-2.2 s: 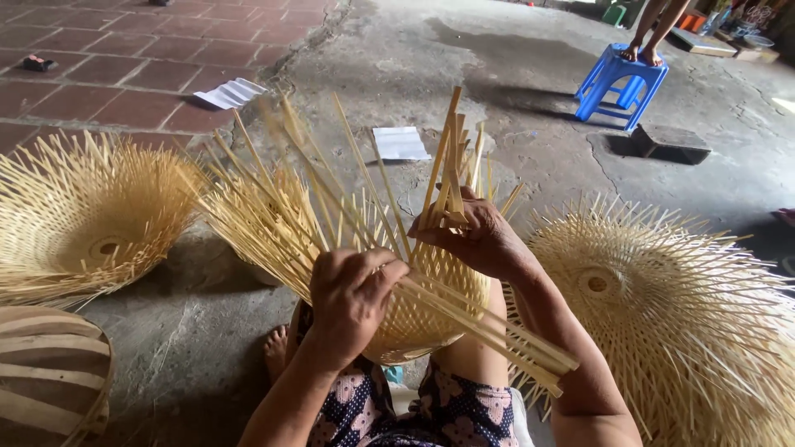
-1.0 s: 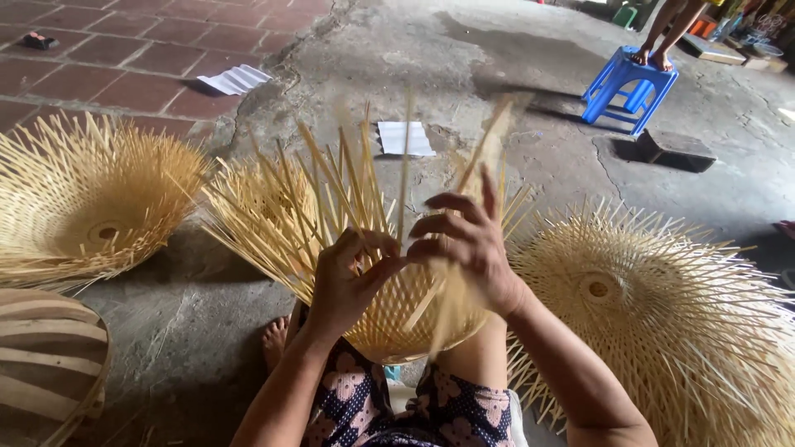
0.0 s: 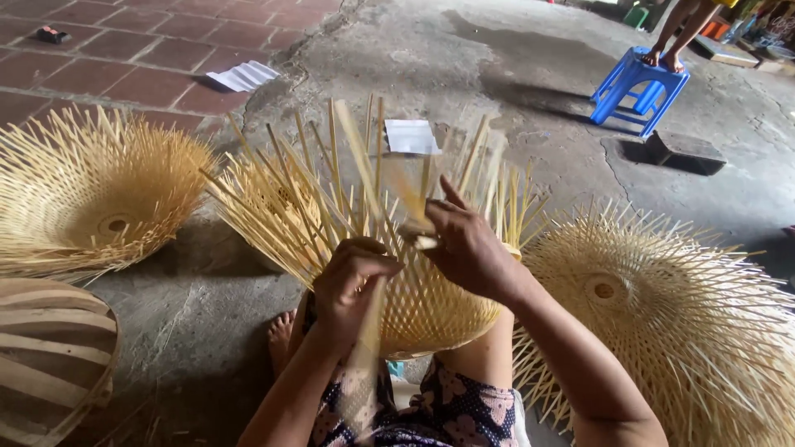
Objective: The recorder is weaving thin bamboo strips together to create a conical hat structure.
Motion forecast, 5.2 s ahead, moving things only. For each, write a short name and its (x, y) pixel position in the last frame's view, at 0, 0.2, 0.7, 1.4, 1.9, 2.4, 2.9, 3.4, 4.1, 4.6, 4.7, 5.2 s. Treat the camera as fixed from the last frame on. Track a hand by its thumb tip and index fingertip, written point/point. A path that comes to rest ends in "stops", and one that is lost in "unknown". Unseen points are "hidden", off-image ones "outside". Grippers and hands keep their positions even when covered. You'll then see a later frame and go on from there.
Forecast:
left hand: (400, 258)/(391, 258) (402, 270)/(391, 286) (385, 269)/(377, 261) (380, 265)/(368, 255) (376, 264)/(365, 211) (391, 273)/(377, 226) (393, 265)/(382, 253) (399, 267)/(401, 269) (378, 255)/(390, 254) (409, 264)/(406, 269) (408, 269)/(411, 271) (411, 262)/(407, 262)
right hand: (413, 243)/(405, 229) (396, 249)/(405, 230) (402, 250)/(407, 236) (392, 276)/(388, 238) (387, 282)/(386, 250) (400, 275)/(401, 263) (401, 266)/(406, 253) (419, 263)/(421, 244) (413, 276)/(412, 255) (417, 259)/(422, 238) (423, 263)/(419, 239) (420, 258)/(425, 241)

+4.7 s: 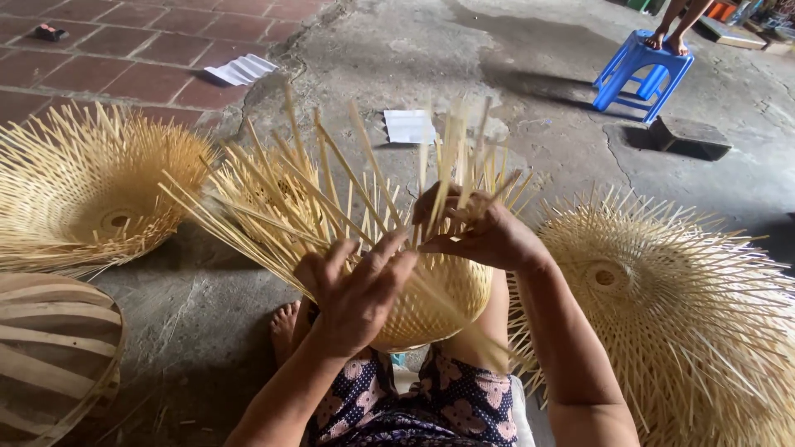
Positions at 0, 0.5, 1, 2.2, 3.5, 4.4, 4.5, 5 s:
left hand: (405, 256)/(408, 258) (409, 249)/(405, 249) (412, 246)/(408, 229) (431, 259)/(426, 261) (434, 255)/(432, 257) (430, 248)/(435, 245) (432, 248)/(435, 246) (426, 245)/(426, 212)
right hand: (420, 250)/(416, 225) (418, 244)/(423, 228) (421, 253)/(423, 242) (435, 241)/(449, 228) (431, 235)/(450, 221) (456, 246)/(454, 231) (464, 251)/(458, 235) (440, 268)/(442, 248)

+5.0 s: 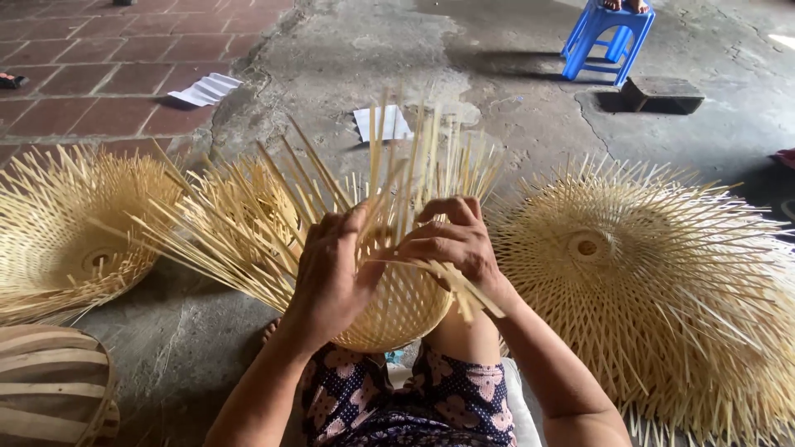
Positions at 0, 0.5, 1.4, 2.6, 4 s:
left hand: (387, 245)/(379, 214) (385, 243)/(385, 239) (401, 266)/(394, 238) (405, 253)/(404, 255) (405, 268)/(406, 220)
right hand: (404, 266)/(403, 246) (412, 256)/(416, 245) (417, 259)/(422, 245) (448, 233)/(443, 233) (420, 251)/(425, 244)

